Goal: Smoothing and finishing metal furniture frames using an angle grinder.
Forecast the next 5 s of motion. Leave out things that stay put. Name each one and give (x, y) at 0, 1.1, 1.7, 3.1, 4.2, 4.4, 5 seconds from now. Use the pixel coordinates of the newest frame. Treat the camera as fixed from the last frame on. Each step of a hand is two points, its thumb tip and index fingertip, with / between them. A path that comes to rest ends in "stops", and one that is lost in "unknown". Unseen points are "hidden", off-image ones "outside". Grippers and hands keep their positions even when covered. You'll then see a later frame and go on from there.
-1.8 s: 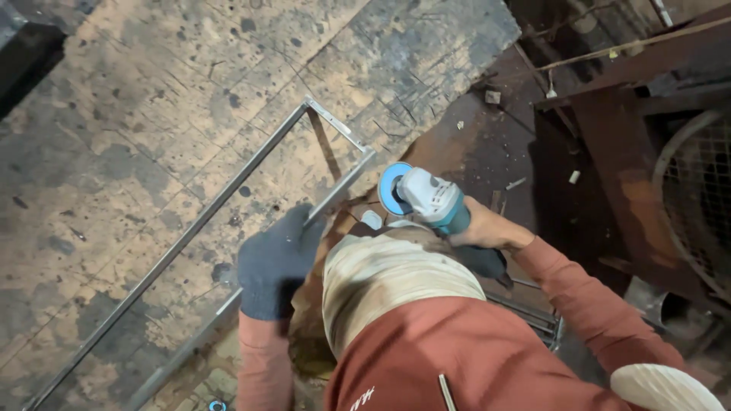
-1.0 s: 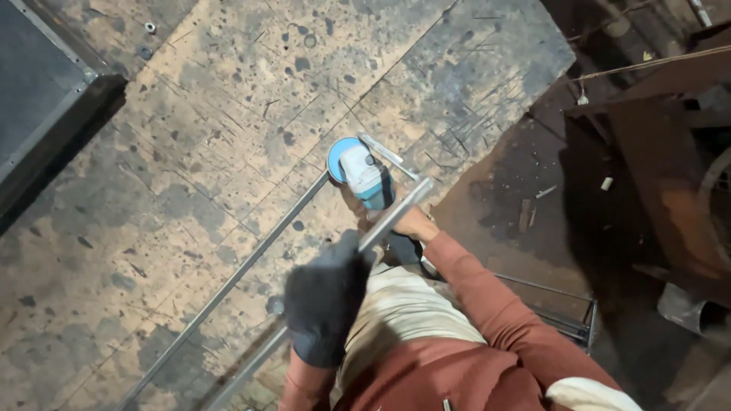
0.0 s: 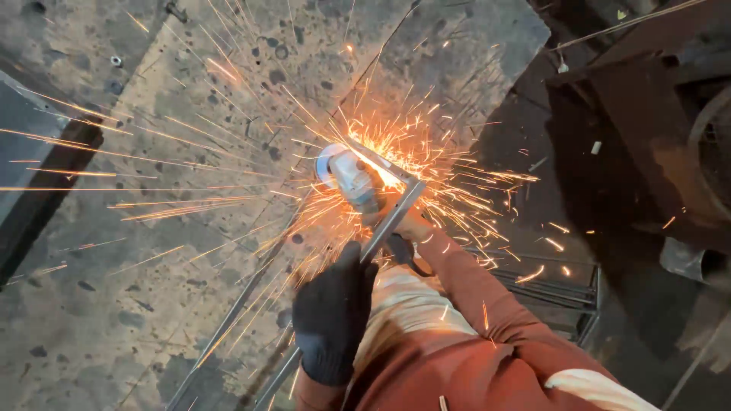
teal angle grinder with blue disc: (361, 192) (371, 185) (364, 181) (366, 177) (354, 164) (347, 159) (339, 158)
rectangular metal tube frame: (283, 297) (284, 295) (293, 269) (269, 275) (323, 285) stops
left hand: (373, 268)/(357, 255) (345, 242)/(332, 224) (324, 232)/(315, 214) (298, 202)/(283, 188) (380, 240)/(363, 225) (399, 256)/(389, 248) (389, 254)/(380, 240)
right hand: (369, 218)/(377, 194) (365, 217)/(372, 189) (360, 209)/(359, 192) (364, 208)/(367, 186) (345, 189)/(349, 174) (341, 185)/(348, 154) (335, 187)/(343, 157)

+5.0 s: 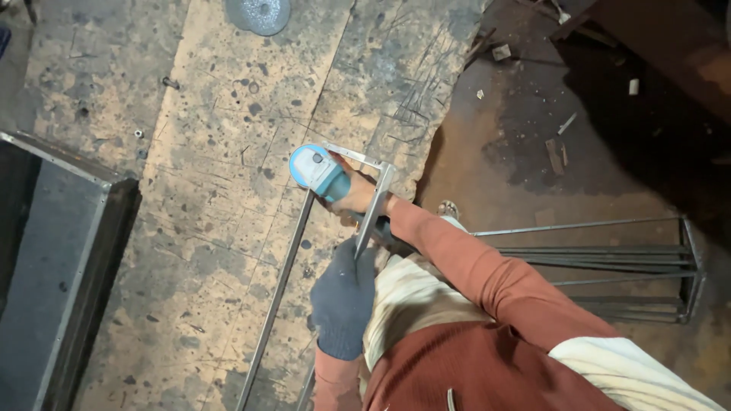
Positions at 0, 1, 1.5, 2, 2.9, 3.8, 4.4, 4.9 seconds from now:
teal angle grinder with blue disc: (331, 183) (407, 152) (443, 141) (417, 154) (323, 240) (325, 212) (328, 229) (328, 224)
rectangular metal tube frame: (308, 291) (199, 325) (174, 312) (183, 264) (141, 374) (146, 354) (161, 329) (160, 343)
left hand: (367, 251)/(360, 241) outside/(118, 410) outside/(44, 387) (29, 367)/(33, 344) (141, 408)/(155, 357) (139, 393)/(140, 349) (139, 391)/(152, 337) (147, 388)/(154, 336)
right hand: (332, 208)/(336, 181) (398, 181)/(400, 168) (430, 172)/(434, 153) (422, 185)/(419, 156) (344, 261)/(331, 225) (345, 232)/(330, 197) (351, 248)/(331, 219) (350, 245)/(332, 216)

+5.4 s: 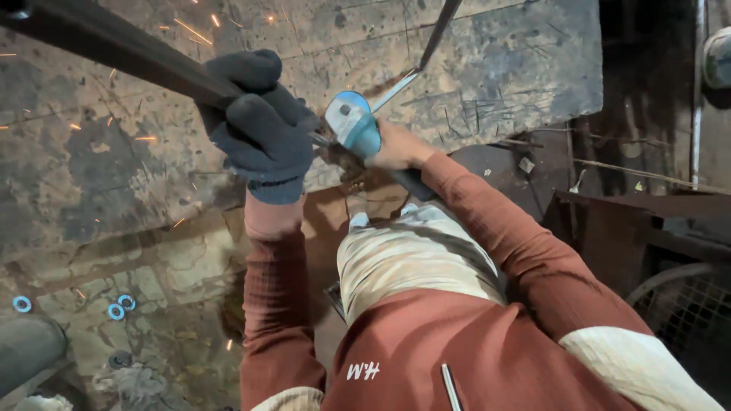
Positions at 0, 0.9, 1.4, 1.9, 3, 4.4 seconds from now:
teal angle grinder with blue disc: (361, 134) (357, 139) (361, 142) (370, 151) (383, 140) (382, 128)
rectangular metal tube frame: (280, 74) (285, 71) (292, 75) (303, 63) (233, 75) (319, 104)
left hand: (247, 105)/(253, 67) (255, 96)/(270, 73) (269, 93)/(277, 69) (226, 65)/(219, 31) (194, 108)/(208, 91) (176, 219)/(190, 164)
right hand: (371, 163)/(376, 126) (370, 172)/(371, 131) (367, 172)/(364, 131) (375, 178)/(377, 145) (378, 166)/(385, 133) (375, 155)/(377, 133)

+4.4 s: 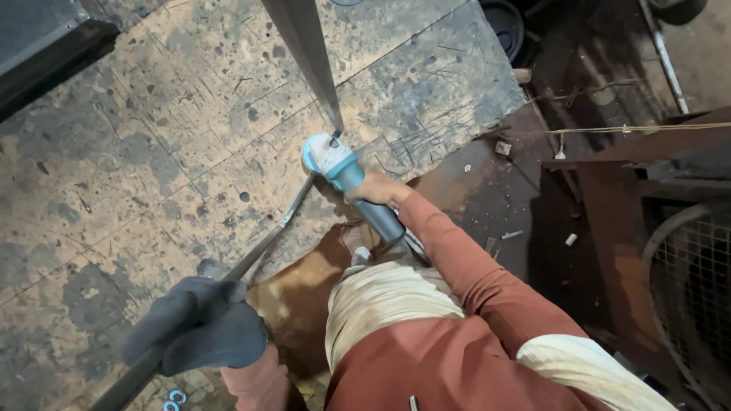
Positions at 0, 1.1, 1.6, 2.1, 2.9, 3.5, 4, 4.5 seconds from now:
teal angle grinder with blue disc: (346, 172) (351, 173) (347, 171) (348, 174) (352, 183) (381, 200) (410, 203) (420, 215)
rectangular metal tube frame: (268, 194) (268, 187) (249, 194) (224, 204) (235, 195) (126, 221) (34, 262) (111, 234)
left hand: (162, 356)/(166, 291) (188, 355)/(190, 325) (178, 364)/(178, 335) (164, 365)/(162, 328) (144, 395)/(145, 337) outside outside (21, 306)/(5, 311)
right hand: (347, 201)/(343, 178) (355, 197)/(354, 184) (354, 200)/(355, 168) (356, 202)/(351, 158) (363, 211)/(360, 189) (400, 229)/(374, 197) (405, 248)/(402, 219) (401, 268)/(404, 228)

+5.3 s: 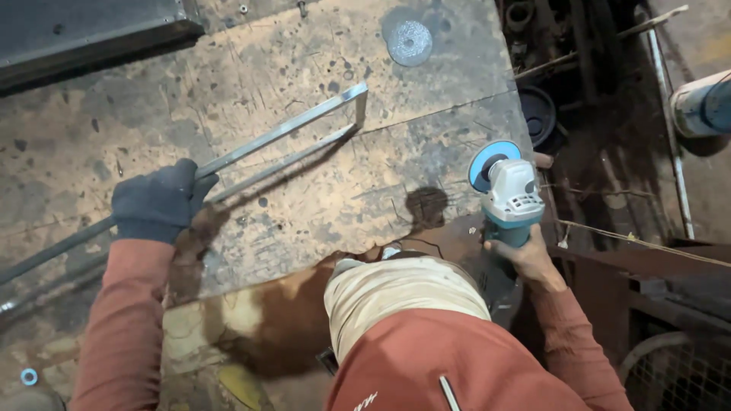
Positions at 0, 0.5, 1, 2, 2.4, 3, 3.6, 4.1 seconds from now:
teal angle grinder with blue disc: (511, 202) (493, 216) (493, 230) (450, 242) (445, 240) (442, 240) (448, 246) (440, 245)
rectangular metal tube frame: (183, 200) (200, 210) (233, 200) (250, 187) (249, 179) (247, 181) (256, 182) (257, 182)
left hand: (214, 182)/(187, 185) (269, 191)/(247, 166) (349, 219)/(341, 200) (342, 198)/(337, 179) (349, 197)/(337, 179) (344, 200)/(336, 184) stops
right hand: (489, 247)/(492, 220) (472, 260)/(478, 240) (468, 275)/(483, 242) (438, 287)/(458, 242) (434, 284)/(444, 240) (434, 283)/(438, 241) (438, 289)/(441, 252) (436, 291)/(443, 243)

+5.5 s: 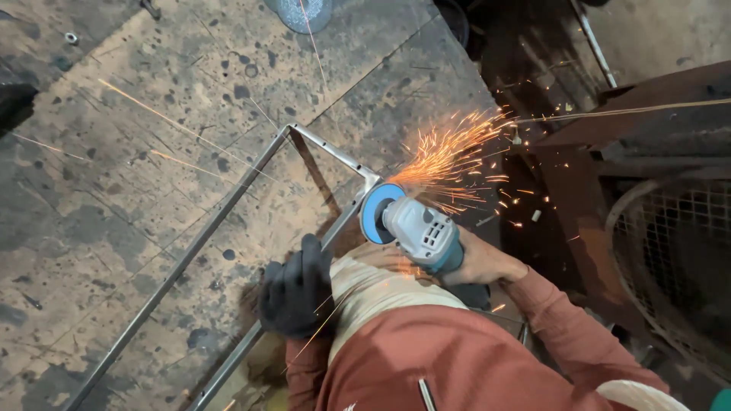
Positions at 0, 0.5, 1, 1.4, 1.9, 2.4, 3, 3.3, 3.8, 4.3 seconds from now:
teal angle grinder with blue disc: (423, 234) (425, 228) (425, 226) (422, 229) (423, 223) (420, 226) (414, 225) (413, 229) (411, 219) (397, 233)
left hand: (327, 245)/(311, 239) (322, 245)/(307, 237) (325, 246)/(309, 237) (319, 244)/(306, 236) (320, 239)/(306, 228) (324, 246)/(307, 233) (320, 239)/(303, 228) (317, 235)/(302, 225) (318, 245)/(304, 239) (321, 238)/(302, 231)
right hand: (438, 283)/(422, 232) (440, 282)/(425, 233) (441, 281)/(424, 226) (439, 281)/(425, 236) (439, 277)/(423, 221) (438, 277)/(420, 224) (433, 277)/(418, 222) (435, 277)/(416, 231) (433, 270)/(411, 223) (422, 277)/(397, 229)

